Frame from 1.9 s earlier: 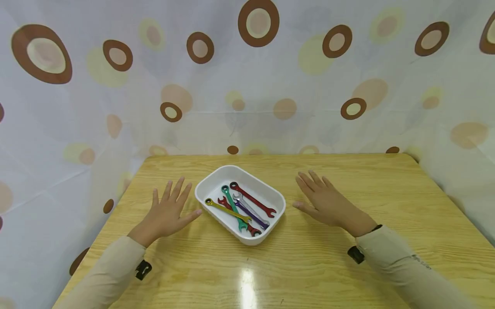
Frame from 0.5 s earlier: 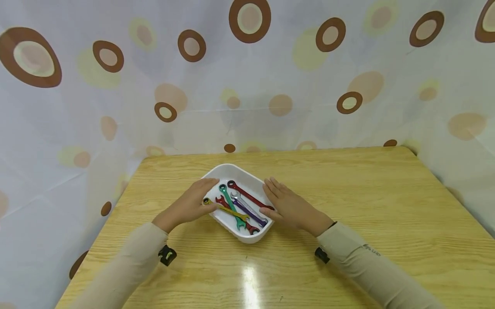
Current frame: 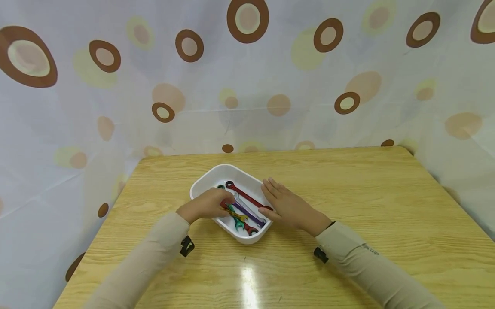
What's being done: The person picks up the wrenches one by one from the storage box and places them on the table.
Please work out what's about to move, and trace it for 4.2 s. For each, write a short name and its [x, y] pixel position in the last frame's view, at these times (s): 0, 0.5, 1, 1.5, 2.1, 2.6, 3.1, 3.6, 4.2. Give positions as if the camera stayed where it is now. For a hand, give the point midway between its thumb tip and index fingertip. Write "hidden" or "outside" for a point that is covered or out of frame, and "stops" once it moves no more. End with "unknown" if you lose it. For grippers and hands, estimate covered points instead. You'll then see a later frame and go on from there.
gold wrench: [230, 212] [230, 212] [231, 212] [233, 210] [231, 185] [211, 178] [183, 201] [180, 235] [185, 250]
left hand: [238, 208] [234, 211] [235, 211] [236, 210] [241, 185] [220, 174] [193, 191] [191, 221] [197, 235]

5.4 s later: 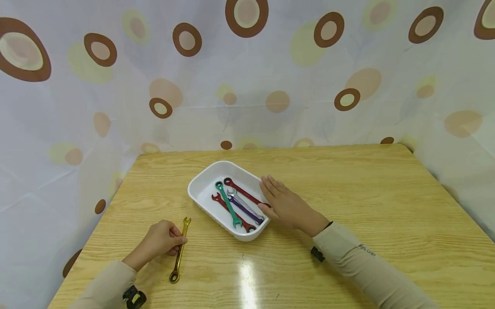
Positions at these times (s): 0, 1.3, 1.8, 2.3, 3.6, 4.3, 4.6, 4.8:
left hand: [191, 237] [217, 197] [232, 190] [231, 192] [232, 191] [233, 190] stops

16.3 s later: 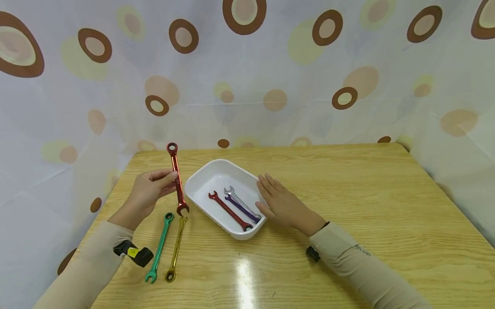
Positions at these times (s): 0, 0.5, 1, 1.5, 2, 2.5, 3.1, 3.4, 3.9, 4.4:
red ratchet wrench: hidden [150, 210] [145, 239] [146, 243] stops

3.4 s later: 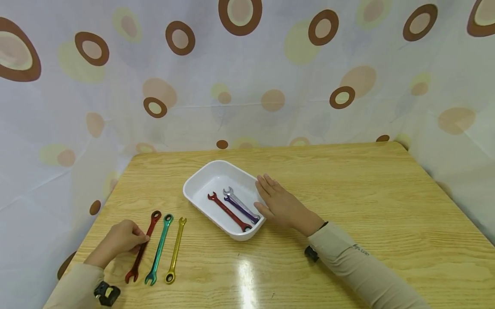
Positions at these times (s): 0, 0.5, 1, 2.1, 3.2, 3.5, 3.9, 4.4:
purple wrench: [241, 209] [241, 209] [241, 209] [242, 210] [241, 210] [238, 210] [238, 207] [239, 199]
left hand: [156, 237] [172, 215] [213, 191] [242, 202] [244, 202] [243, 201] [242, 199] [245, 193]

